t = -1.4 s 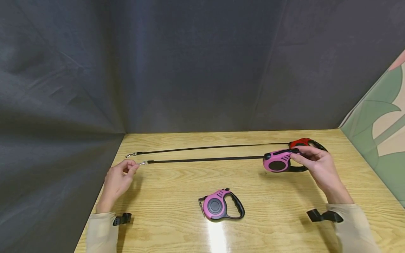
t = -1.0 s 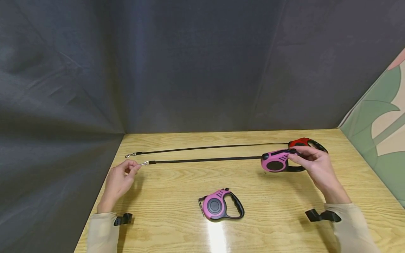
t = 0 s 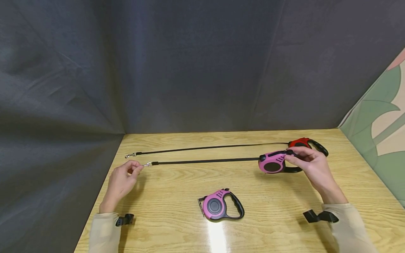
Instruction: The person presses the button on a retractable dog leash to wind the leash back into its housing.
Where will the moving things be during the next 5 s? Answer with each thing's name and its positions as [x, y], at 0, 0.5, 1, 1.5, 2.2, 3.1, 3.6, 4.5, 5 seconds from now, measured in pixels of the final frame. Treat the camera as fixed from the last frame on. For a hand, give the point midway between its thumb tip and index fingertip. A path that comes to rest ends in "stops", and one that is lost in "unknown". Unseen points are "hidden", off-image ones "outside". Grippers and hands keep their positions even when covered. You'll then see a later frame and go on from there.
pink retractable dog leash: [277, 163] [275, 164] [272, 164] [269, 165] [268, 165] [266, 167] [264, 167] stops
left hand: [146, 168] [148, 169] [150, 169] [151, 168] [152, 169] [154, 169] [156, 169] [159, 170] [160, 171]
right hand: [291, 154] [290, 155] [287, 155] [283, 157] [282, 158] [279, 159] [278, 159] [276, 160] [275, 161]

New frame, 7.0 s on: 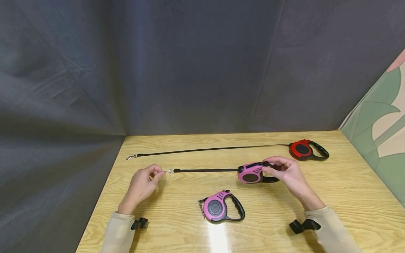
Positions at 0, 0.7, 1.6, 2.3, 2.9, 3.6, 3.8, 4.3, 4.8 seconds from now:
pink retractable dog leash: [255, 174] [253, 175] [250, 177] [249, 177] [248, 178] [246, 179] [246, 179] stops
left hand: [168, 174] [171, 175] [176, 177] [179, 178] [182, 179] [184, 181] [185, 182] [187, 183] [190, 184]
right hand: [267, 167] [265, 168] [262, 169] [261, 170] [259, 170] [258, 171] [258, 171] [256, 173] [255, 173]

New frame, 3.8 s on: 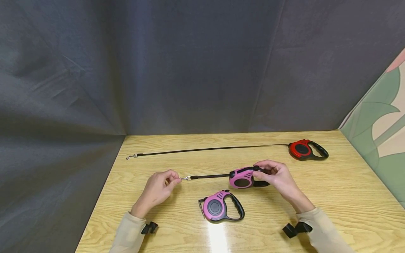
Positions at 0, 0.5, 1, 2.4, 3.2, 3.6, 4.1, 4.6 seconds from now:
pink retractable dog leash: [246, 179] [244, 179] [243, 180] [240, 183] [239, 184] [238, 184] [236, 186] [235, 187]
left hand: [184, 181] [187, 182] [189, 184] [195, 186] [197, 188] [199, 188] stops
right hand: [258, 171] [256, 172] [255, 173] [252, 175] [251, 176] [250, 177] [248, 179] [247, 180]

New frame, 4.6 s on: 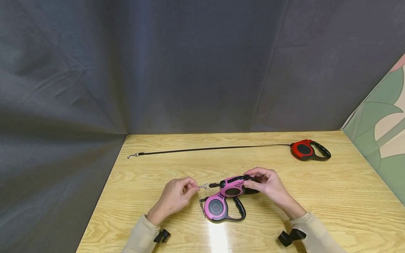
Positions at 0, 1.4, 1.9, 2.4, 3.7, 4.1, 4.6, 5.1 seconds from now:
pink retractable dog leash: [236, 187] [234, 188] [230, 187] [223, 177] [216, 174] [215, 177] stops
left hand: [202, 190] [206, 192] [210, 192] [217, 180] [209, 173] [209, 175] [205, 172] [184, 170]
right hand: [248, 180] [246, 181] [243, 180] [238, 166] [232, 172] [232, 174] [233, 173] [252, 168]

